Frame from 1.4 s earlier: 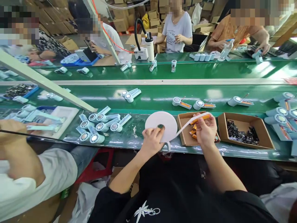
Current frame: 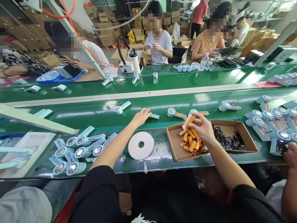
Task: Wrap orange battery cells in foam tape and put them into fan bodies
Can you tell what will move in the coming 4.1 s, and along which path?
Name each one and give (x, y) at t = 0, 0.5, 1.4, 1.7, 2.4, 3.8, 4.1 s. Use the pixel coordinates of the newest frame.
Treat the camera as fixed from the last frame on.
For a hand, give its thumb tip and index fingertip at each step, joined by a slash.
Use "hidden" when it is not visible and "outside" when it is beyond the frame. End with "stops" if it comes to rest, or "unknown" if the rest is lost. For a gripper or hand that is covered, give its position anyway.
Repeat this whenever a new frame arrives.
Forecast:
white foam tape roll: (141, 145) (141, 145) (141, 145) (141, 145) (141, 145) (140, 146) (149, 147)
light blue fan body: (151, 115) (155, 114) (156, 115) (161, 116) (162, 114) (183, 120) (183, 120)
light blue fan body: (121, 108) (121, 108) (121, 108) (121, 108) (132, 106) (126, 136) (126, 136)
orange battery cell: (189, 121) (160, 110) (159, 115) (165, 117) hidden (188, 121) (188, 121)
left hand: (144, 120)/(150, 114) (151, 119)/(153, 118) (159, 112)/(158, 111) (162, 112)/(160, 112) (133, 109)/(135, 108) (147, 159)/(142, 148) (151, 161)/(150, 149)
right hand: (188, 125)/(190, 116) (158, 111)/(156, 107) (159, 118)/(159, 118) (164, 117)/(163, 117) (166, 118)/(164, 117) (178, 140)/(175, 139) (181, 130)/(178, 129)

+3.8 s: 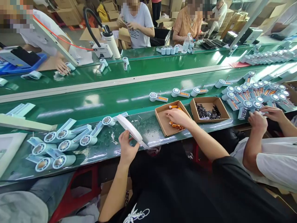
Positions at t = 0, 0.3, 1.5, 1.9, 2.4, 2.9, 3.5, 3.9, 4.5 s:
white foam tape roll: (130, 128) (139, 129) (146, 134) (145, 134) (150, 136) (140, 136) (137, 135) stops
light blue fan body: (112, 120) (112, 120) (112, 120) (112, 120) (112, 120) (112, 120) (140, 102) (141, 101) (146, 101)
orange battery cell: hidden (168, 110) (162, 123) (160, 128) (162, 119) (178, 103) (151, 91) (142, 98) hidden
left hand: (139, 140)/(131, 130) (143, 141)/(140, 130) (142, 145)/(149, 137) (140, 145)/(150, 136) (155, 148)/(154, 137) (140, 143)/(139, 134) (138, 105)/(140, 106) (141, 99)/(142, 100) (146, 97)/(145, 98)
right hand: (166, 119)/(164, 119) (168, 110)/(166, 110) (166, 125)/(161, 122) (161, 130)/(157, 124) (164, 125)/(168, 116) (183, 102)/(187, 93) (152, 95)/(153, 91) (144, 103)/(143, 100) (149, 106)/(147, 102)

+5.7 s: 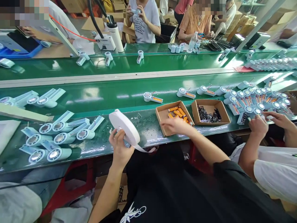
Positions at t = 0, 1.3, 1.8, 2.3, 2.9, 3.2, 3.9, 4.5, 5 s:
white foam tape roll: hidden (143, 133) (146, 135) (136, 132) (136, 132) (136, 132) (136, 132) (128, 134) (135, 129)
light blue fan body: (89, 131) (89, 131) (89, 131) (89, 131) (107, 117) (143, 96) (145, 96) (150, 98) (150, 98)
orange battery cell: hidden (164, 123) (164, 121) (183, 117) (192, 104) (156, 81) (156, 90) (155, 99) (155, 99)
right hand: (166, 129)/(159, 129) (162, 125)/(159, 119) (166, 116)/(166, 113) (185, 120)/(190, 111) (192, 117)/(194, 111) (152, 91)/(151, 87) (146, 102)/(146, 101) (155, 113)/(152, 109) (151, 154)/(149, 148)

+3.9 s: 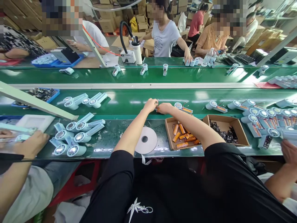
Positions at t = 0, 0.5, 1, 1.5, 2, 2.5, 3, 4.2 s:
white foam tape roll: (145, 140) (136, 142) (144, 139) (139, 135) (145, 138) (147, 139) (145, 145) (140, 141)
light blue fan body: (156, 107) (163, 115) stops
light blue fan body: (86, 135) (86, 135) (86, 135) (86, 135) (86, 135) (86, 135) (86, 135) (149, 110)
orange battery cell: (183, 106) (196, 110) stops
orange battery cell: hidden hidden hidden hidden (172, 133) (168, 139) (217, 113) (157, 102)
left hand: (156, 105)/(158, 104) (136, 155)/(138, 144) (142, 148)/(145, 142) (140, 148)/(138, 137) (140, 151)/(146, 140) (139, 151)/(151, 142) (145, 162)/(149, 147) (146, 113)/(147, 112)
right hand: (157, 112)/(157, 110) (165, 124)/(162, 120) (157, 167)/(155, 160) (173, 128)/(176, 123) (171, 135)/(171, 132) (165, 141)/(168, 141) (215, 112)/(215, 111) (156, 102)/(155, 98)

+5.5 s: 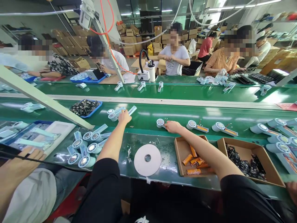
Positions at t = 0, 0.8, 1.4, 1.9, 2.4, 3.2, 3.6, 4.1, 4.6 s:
white foam tape roll: (148, 159) (148, 159) (146, 156) (153, 162) (152, 154) (160, 162) (161, 163) (160, 163) (157, 165)
light blue fan body: (163, 124) (167, 123) (175, 132) (185, 144) stops
light blue fan body: (128, 113) (131, 119) (133, 143) stops
light blue fan body: (115, 116) (125, 119) (124, 138) stops
light blue fan body: (114, 111) (125, 114) (131, 130) stops
orange battery cell: hidden hidden (181, 136) (190, 147) stops
orange battery cell: hidden hidden hidden hidden hidden (186, 162) (186, 182) (190, 174) (213, 166)
left hand: (132, 116)/(127, 111) (132, 126)/(131, 118) (142, 171)/(146, 164) (153, 176)/(154, 164) (154, 169)/(151, 156) (153, 176)/(161, 164) (150, 174)/(163, 166) (162, 179)/(164, 166) (139, 148)/(139, 143)
right hand: (166, 127)/(164, 127) (170, 128)/(169, 128) (174, 135)/(174, 132) (174, 189)/(170, 173) (188, 160)/(182, 155) (187, 156)/(183, 153) (183, 169)/(177, 158) (184, 156)/(183, 151) (214, 152)/(217, 142)

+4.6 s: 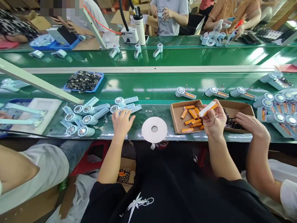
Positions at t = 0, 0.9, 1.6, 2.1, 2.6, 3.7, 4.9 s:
white foam tape roll: (155, 129) (155, 129) (155, 129) (147, 124) (141, 123) (154, 126) (151, 126)
light blue fan body: (128, 111) (166, 91) (167, 86) (182, 84) stops
light blue fan body: (117, 108) (117, 108) (117, 108) (117, 108) (117, 108) (117, 108) (124, 108)
orange battery cell: (210, 109) (171, 85) (171, 88) (188, 84) stops
orange battery cell: hidden hidden hidden hidden hidden (175, 123) (217, 117)
left hand: (136, 116)/(136, 112) (162, 90)/(162, 90) (165, 86)/(165, 84) (148, 137)/(149, 125) (146, 134)/(142, 122) (148, 134)/(161, 128) (124, 111)/(124, 107)
right hand: (209, 109)/(212, 101) (167, 91)/(166, 87) (171, 91)/(168, 89) (177, 143)/(174, 130) (185, 119)/(178, 116) (173, 125)/(170, 117) (215, 118)/(225, 112)

